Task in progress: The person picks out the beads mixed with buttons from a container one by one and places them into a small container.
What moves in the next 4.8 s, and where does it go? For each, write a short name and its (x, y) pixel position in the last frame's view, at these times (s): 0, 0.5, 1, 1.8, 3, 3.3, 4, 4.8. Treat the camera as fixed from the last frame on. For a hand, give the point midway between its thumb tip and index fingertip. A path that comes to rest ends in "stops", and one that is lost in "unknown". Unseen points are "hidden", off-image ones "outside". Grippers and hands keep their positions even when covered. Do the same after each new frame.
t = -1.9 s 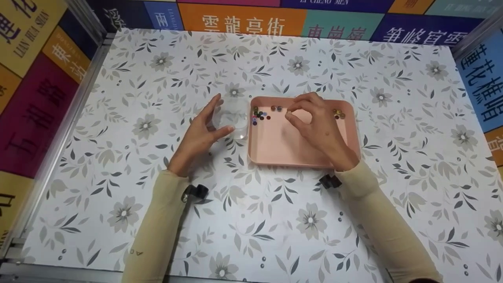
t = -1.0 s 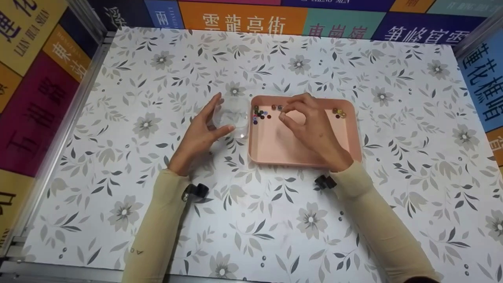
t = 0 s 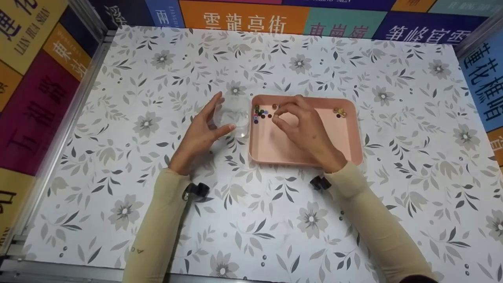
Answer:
small pale yellow-green bead: (274, 116) (268, 117) (265, 120) (258, 122) (250, 123) (244, 123) stops
right hand: (278, 115) (274, 116) (270, 117) (262, 120) (253, 120) stops

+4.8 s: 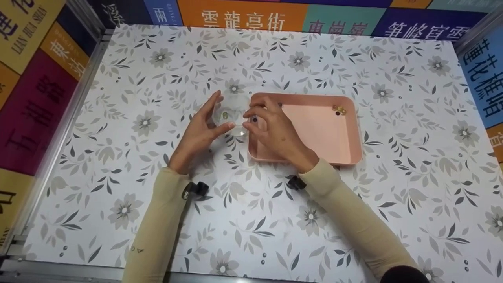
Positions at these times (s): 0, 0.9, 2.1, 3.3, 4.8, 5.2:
right hand: (249, 117) (280, 114) (328, 110) (348, 111) stops

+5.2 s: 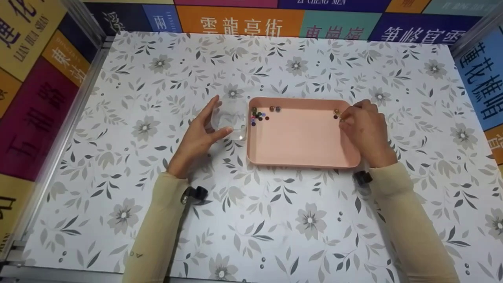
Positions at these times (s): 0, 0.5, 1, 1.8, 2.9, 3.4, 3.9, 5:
small yellow bead: (340, 117) (339, 120) (337, 121) (335, 119) (329, 114) (324, 114) (320, 114) (311, 118)
right hand: (346, 118) (347, 119) (345, 118) (341, 116) (336, 111) (331, 111) (326, 112) (317, 116)

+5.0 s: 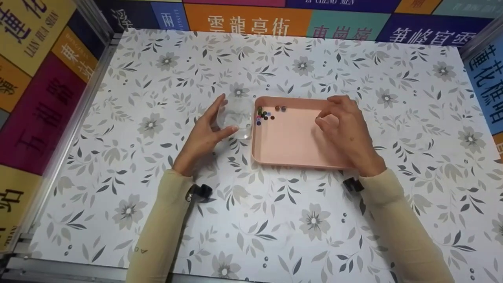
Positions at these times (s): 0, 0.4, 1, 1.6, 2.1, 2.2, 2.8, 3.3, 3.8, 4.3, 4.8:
small yellow bead: (317, 119) (313, 119) (309, 121) (306, 122) (305, 123) (305, 123) (302, 123) (301, 123) (298, 124) (295, 124) (292, 125)
right hand: (323, 116) (320, 118) (315, 119) (312, 121) (311, 121) (310, 121) (308, 122) (307, 122) (305, 122) (301, 121) (297, 122)

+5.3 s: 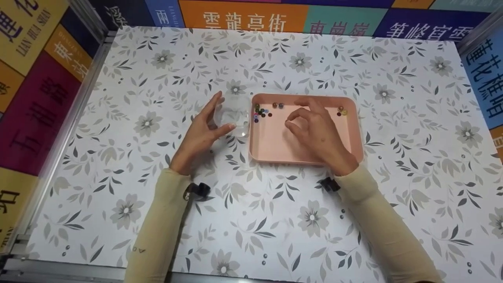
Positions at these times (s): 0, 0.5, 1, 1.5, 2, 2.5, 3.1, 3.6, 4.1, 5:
small yellow bead: (286, 121) (283, 122) (280, 122) (278, 123) (274, 124) (270, 123) (266, 121) (259, 121) (256, 121) (248, 120)
right hand: (292, 119) (288, 120) (285, 120) (283, 122) (280, 122) (276, 121) (271, 119) (265, 119) (261, 119) (254, 119)

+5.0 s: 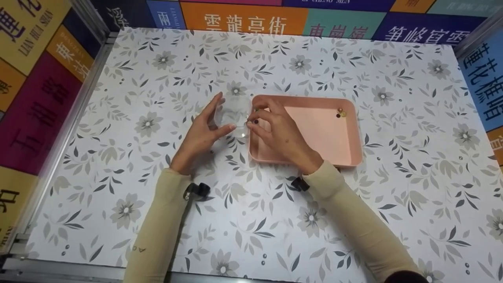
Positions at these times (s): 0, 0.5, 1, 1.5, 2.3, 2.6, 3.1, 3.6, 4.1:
right hand: (254, 120) (250, 119) (251, 119) (251, 121) (263, 123) (269, 122) (280, 118) (290, 117) (304, 116)

